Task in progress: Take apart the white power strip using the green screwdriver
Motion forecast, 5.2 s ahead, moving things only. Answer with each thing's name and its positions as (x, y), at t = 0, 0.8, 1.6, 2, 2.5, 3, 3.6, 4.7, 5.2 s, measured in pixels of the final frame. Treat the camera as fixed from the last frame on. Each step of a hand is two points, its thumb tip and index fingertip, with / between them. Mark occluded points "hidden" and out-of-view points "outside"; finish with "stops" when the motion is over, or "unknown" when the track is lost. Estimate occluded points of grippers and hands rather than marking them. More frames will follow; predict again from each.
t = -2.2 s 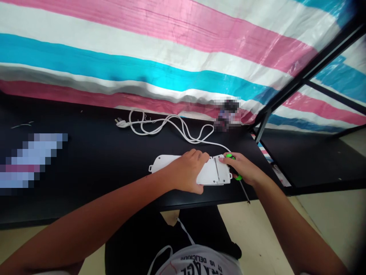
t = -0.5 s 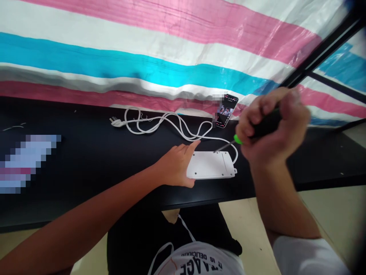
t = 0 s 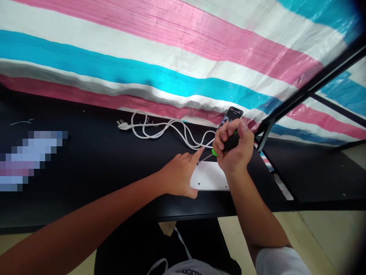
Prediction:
green and black screwdriver: (223, 147) (215, 141) (222, 142) (219, 142) (213, 142) (219, 143) (214, 140) (223, 144) (228, 148)
left hand: (195, 191)/(204, 149) (195, 191)/(204, 152) (195, 190)/(203, 158) (195, 189)/(202, 161) (195, 190)/(201, 162) (195, 190)/(203, 160) stops
right hand: (238, 119)/(231, 135) (236, 119)/(217, 131) (241, 124)/(219, 132) (234, 131)/(219, 132) (227, 129)/(214, 134) (231, 133)/(218, 132) (226, 130)/(215, 131) (237, 134)/(225, 134) (254, 135)/(234, 138)

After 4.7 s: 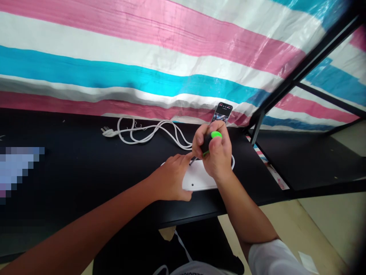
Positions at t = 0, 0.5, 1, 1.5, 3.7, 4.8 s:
green and black screwdriver: (207, 145) (212, 149) (220, 148) (223, 156) (222, 160) (240, 184)
white power strip back cover: (196, 175) (196, 176) (196, 175) (195, 175) (196, 172) (185, 146)
left hand: (189, 191)/(196, 160) (189, 192)/(197, 160) (188, 191)/(197, 158) (188, 190)/(196, 158) (191, 190)/(196, 162) (177, 164)/(178, 141)
right hand: (219, 133)/(209, 133) (235, 134)/(219, 137) (268, 119)/(227, 134) (270, 115)/(234, 142) (262, 141)/(229, 141) (293, 158)/(259, 170)

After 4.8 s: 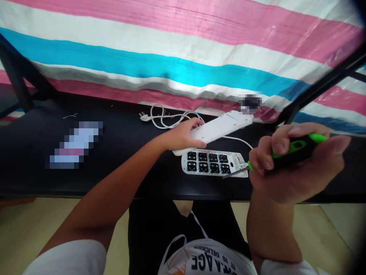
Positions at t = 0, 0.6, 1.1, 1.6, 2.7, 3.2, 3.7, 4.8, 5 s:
green and black screwdriver: (274, 157) (317, 169) (285, 156) (272, 161) (271, 170) stops
white power strip back cover: (213, 131) (183, 127) (165, 138) (163, 143) (164, 156) (161, 156) (161, 156) (156, 153) (151, 153)
left hand: (205, 146)/(205, 127) (181, 137)/(180, 121) (162, 148)/(161, 130) (153, 162)/(152, 136) (150, 175)/(155, 146) (150, 174)/(156, 148) (149, 174)/(156, 149) (119, 166)/(125, 148) (113, 164)/(116, 147)
right hand: (342, 123)/(302, 137) outside/(343, 153) (303, 145)/(308, 142) (284, 154)/(289, 156) (202, 150)/(195, 141) (199, 147)/(190, 142) (199, 148)/(188, 144) (201, 151)/(194, 145) (197, 149)/(189, 143)

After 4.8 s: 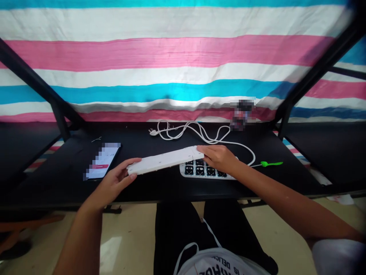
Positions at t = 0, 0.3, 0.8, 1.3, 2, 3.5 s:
white power strip back cover: (165, 160) (161, 161) (155, 161) (153, 155) stops
left hand: (137, 173)/(140, 160) (133, 172)/(133, 160) (125, 170)/(128, 166) unknown
right hand: (203, 155)/(196, 150) (199, 153)/(191, 149) (188, 152)/(185, 150) (175, 147)/(182, 145) (177, 153)/(174, 148) (225, 152)/(225, 155)

